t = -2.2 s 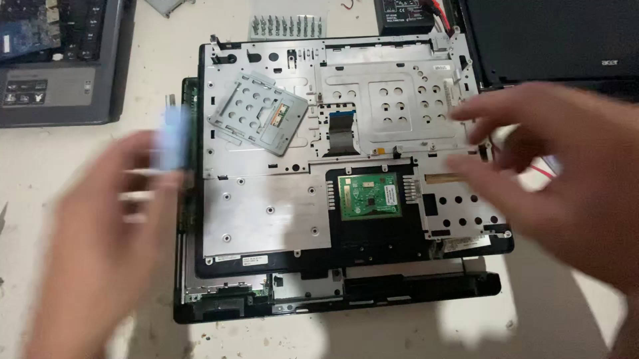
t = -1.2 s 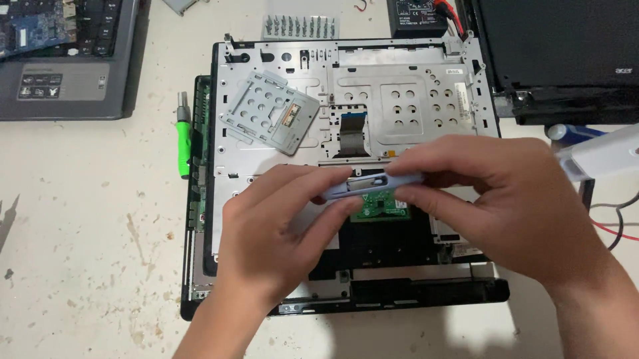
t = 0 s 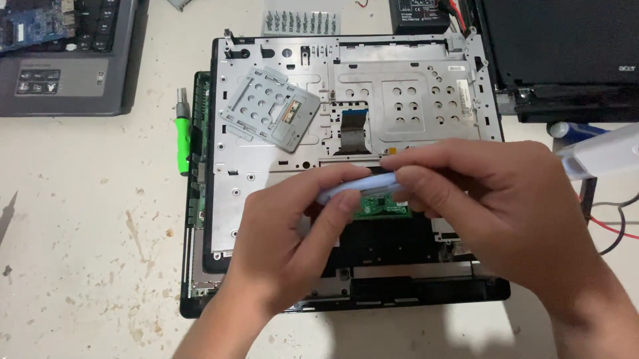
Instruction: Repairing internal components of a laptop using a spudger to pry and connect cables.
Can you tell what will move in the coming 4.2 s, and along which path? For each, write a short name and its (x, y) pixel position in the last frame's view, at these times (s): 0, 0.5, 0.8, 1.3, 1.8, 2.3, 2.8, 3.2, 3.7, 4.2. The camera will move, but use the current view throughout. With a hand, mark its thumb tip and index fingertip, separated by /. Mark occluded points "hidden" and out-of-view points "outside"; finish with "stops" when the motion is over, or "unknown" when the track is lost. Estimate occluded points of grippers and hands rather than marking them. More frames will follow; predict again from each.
light blue pen-shaped pry tool: (364, 185) (363, 182) (363, 174) (390, 180) (387, 183) (386, 186) (378, 191) (374, 181) stops
left hand: (352, 202)/(365, 176) (339, 192)/(362, 177) (337, 184)/(359, 164) (366, 207)/(385, 179) (362, 207)/(360, 155) (327, 209)/(326, 166) (329, 209)/(331, 169) stops
right hand: (409, 183)/(393, 168) (422, 174)/(396, 164) (427, 157)/(391, 151) (463, 136)/(427, 134) (430, 137)/(390, 151) (390, 199)/(372, 173) (373, 198)/(360, 182) (380, 189)/(364, 172) (377, 196)/(359, 173) (388, 191)/(372, 176)

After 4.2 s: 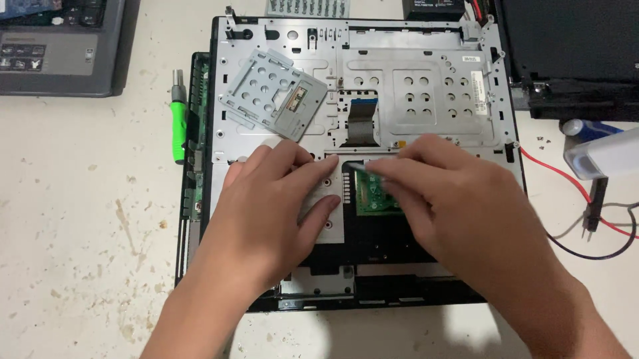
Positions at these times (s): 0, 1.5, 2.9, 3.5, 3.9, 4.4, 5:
light blue pen-shaped pry tool: (377, 177) (379, 210) (444, 227) (444, 223) (453, 239) (460, 210) (435, 217)
right hand: (394, 186)/(378, 171) (412, 222)/(385, 219) (447, 238)/(417, 240) (442, 233)/(414, 239) (458, 256)/(422, 262) (457, 236)/(428, 209) (408, 239)/(395, 219)

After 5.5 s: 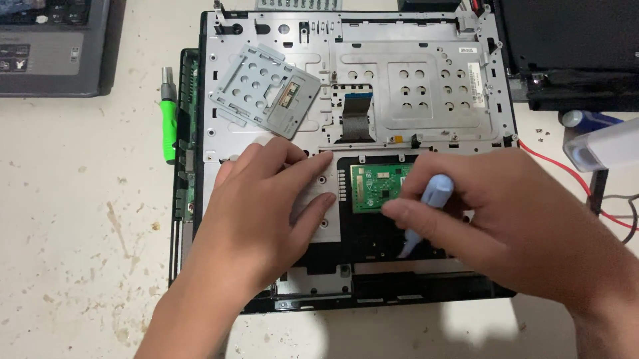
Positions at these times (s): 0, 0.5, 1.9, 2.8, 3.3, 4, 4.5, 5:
light blue pen-shaped pry tool: (427, 207) (426, 201) (445, 205) (431, 213) (449, 216) (494, 226) (497, 222) (495, 215)
right hand: (400, 215)/(411, 231) (400, 209)/(402, 214) (409, 221)/(436, 240) (398, 231)/(428, 241) (406, 235)/(428, 241) (481, 249)/(460, 262) (504, 247)/(490, 227) (508, 244)/(501, 224)

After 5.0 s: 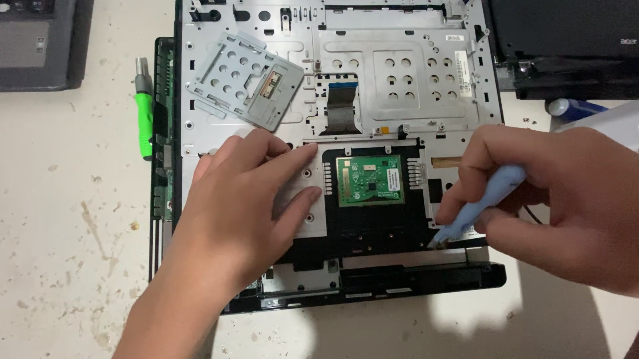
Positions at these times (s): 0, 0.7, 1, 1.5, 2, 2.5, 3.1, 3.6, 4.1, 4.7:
light blue pen-shaped pry tool: (481, 204) (480, 200) (488, 197) (472, 199) (499, 185) (514, 185) (495, 177) (483, 160) (486, 157) (476, 159)
left hand: (312, 196)/(312, 152) (351, 209)/(352, 190) (375, 224)/(375, 220) (371, 223)/(377, 213) (379, 218)/(382, 191) (359, 206)/(369, 181) (367, 204)/(372, 179) (365, 208)/(375, 175) (368, 207)/(376, 176) (363, 206)/(372, 174)
right hand: (494, 233)/(487, 213) (494, 216)/(511, 207) (495, 209)/(537, 206) (467, 241)/(518, 217) (463, 199)/(459, 182) (478, 182)/(490, 163) (445, 186)/(459, 167) (439, 178)/(445, 162) (445, 173)/(445, 157) (431, 177)/(433, 164)

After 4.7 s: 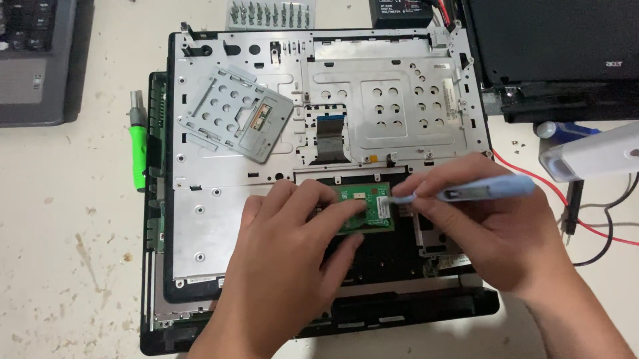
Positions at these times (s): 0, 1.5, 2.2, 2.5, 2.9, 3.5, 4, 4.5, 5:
light blue pen-shaped pry tool: (464, 191) (461, 181) (456, 184) (467, 177) (466, 195) (454, 190) (445, 195) (439, 221) (452, 201)
left hand: (354, 239)/(361, 207) (355, 238)/(360, 207) (355, 241)/(357, 191) (356, 242)/(355, 193) (355, 243)/(356, 194) (356, 242)/(351, 196) (357, 243)/(359, 215) (355, 244)/(350, 196) (342, 236)/(322, 182)
right hand: (420, 209)/(422, 196) (404, 199)/(409, 195) (405, 206)/(412, 203) (412, 194)/(415, 185) (404, 211)/(411, 197) (399, 215)/(399, 206) (395, 222)/(394, 212) (388, 240)/(380, 224) (405, 214)/(406, 200)

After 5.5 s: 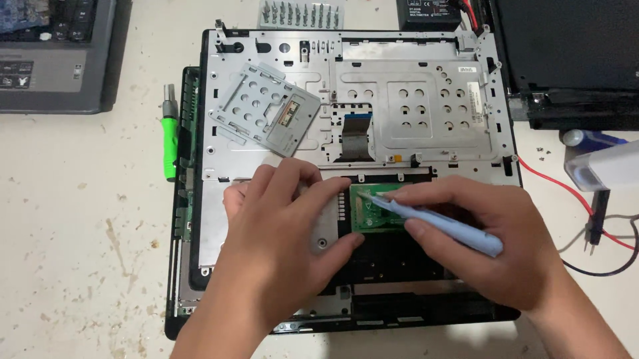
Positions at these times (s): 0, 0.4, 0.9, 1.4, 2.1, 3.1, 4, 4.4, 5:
light blue pen-shaped pry tool: (435, 221) (475, 207) (483, 201) (488, 198) (493, 187) (493, 194) (483, 213) (468, 219) (453, 224)
right hand: (419, 234)/(399, 207) (458, 204)/(448, 187) (468, 170)/(475, 209) (483, 166)/(480, 202) (494, 155)/(484, 184) (488, 162)/(484, 201) (472, 183)/(469, 217) (457, 194)/(465, 230) (439, 200)/(447, 234)

